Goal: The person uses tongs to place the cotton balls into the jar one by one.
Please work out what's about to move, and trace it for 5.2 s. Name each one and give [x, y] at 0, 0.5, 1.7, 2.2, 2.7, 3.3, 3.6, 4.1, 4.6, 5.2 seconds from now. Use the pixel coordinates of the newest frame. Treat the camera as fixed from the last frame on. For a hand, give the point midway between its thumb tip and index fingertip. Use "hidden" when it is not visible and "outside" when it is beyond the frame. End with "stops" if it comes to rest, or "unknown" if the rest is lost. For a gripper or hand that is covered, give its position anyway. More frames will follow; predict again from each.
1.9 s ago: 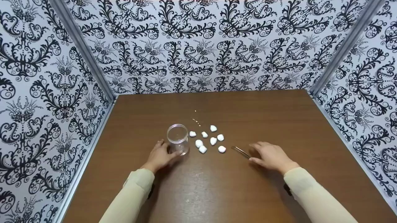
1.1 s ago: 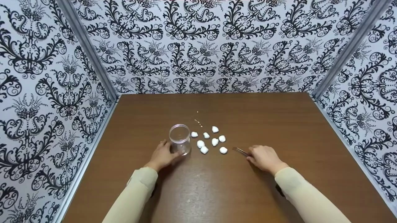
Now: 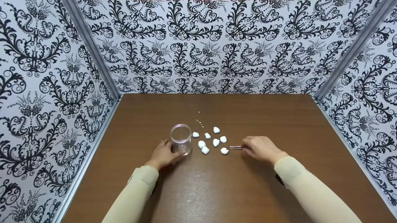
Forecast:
metal tongs: [238, 147] [236, 148] [233, 149] [233, 146] [226, 135] [198, 125] [195, 130] [197, 130] [227, 132] [238, 137]
white cotton ball: [225, 151] [225, 151] [224, 151] [223, 149] [215, 137] [188, 128] [183, 134] [185, 150] stops
right hand: [245, 150] [243, 151] [240, 151] [240, 148] [232, 137] [205, 126] [201, 131] [203, 132] [232, 134] [243, 139]

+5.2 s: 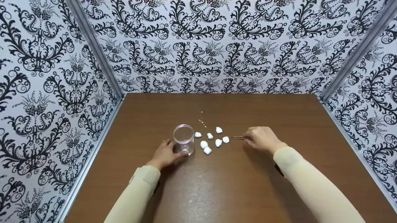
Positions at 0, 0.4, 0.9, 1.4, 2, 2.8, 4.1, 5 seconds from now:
metal tongs: [241, 138] [238, 137] [235, 138] [235, 138] [235, 138] [238, 138] [212, 120] [200, 129]
white cotton ball: [226, 139] [226, 139] [226, 139] [225, 140] [225, 140] [228, 140] [201, 123] [191, 146]
right hand: [246, 140] [244, 140] [242, 141] [241, 141] [241, 141] [244, 140] [219, 123] [206, 132]

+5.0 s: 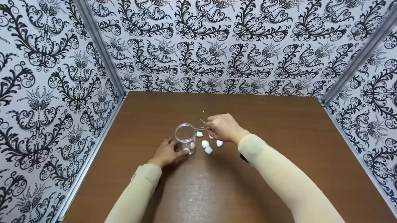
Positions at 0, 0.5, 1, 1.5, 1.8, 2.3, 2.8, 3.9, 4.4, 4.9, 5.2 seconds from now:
metal tongs: [202, 129] [225, 130] [238, 137] [237, 139] [236, 138] [233, 139] [230, 141] [236, 138] [235, 135] [225, 129] [214, 124]
white cotton ball: [220, 143] [220, 143] [220, 143] [220, 143] [220, 143] [220, 143] [220, 143] [225, 140] [225, 137] [213, 130] [203, 125]
right hand: [208, 131] [229, 133] [243, 140] [243, 142] [242, 142] [238, 143] [236, 145] [242, 142] [243, 139] [232, 132] [222, 126]

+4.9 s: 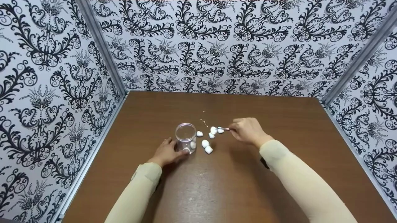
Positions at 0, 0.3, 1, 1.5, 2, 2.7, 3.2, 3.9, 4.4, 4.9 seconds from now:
metal tongs: [225, 129] [214, 123] [198, 129] [200, 129] [216, 129] [226, 138] [223, 142] [219, 146] stops
white cotton ball: [213, 130] [203, 125] [187, 132] [187, 145] stops
right hand: [232, 132] [222, 126] [205, 131] [207, 132] [222, 132] [232, 141] [230, 145] [226, 148] stops

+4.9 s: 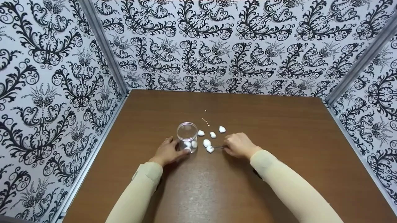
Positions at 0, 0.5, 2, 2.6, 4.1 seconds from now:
metal tongs: [220, 147] [224, 144] [212, 123] [201, 130] [237, 132]
white cotton ball: [210, 149] [214, 146] [201, 124] [190, 143] hidden
right hand: [226, 149] [231, 146] [218, 125] [207, 132] [242, 135]

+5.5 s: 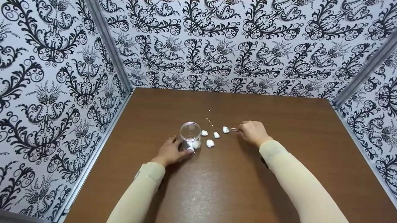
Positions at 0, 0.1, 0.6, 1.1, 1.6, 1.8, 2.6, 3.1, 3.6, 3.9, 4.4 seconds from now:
metal tongs: [235, 129] [235, 129] [234, 131] [237, 132] [241, 133] [241, 133] [229, 127] [208, 125] [205, 129] [216, 126] [231, 132]
white cotton ball: [226, 129] [226, 129] [226, 130] [227, 131] [231, 132] [231, 132] [218, 126] [197, 125] [194, 138] stops
right hand: [242, 133] [241, 133] [240, 134] [243, 135] [248, 137] [247, 137] [235, 130] [215, 128] [212, 132] [222, 129] [236, 134]

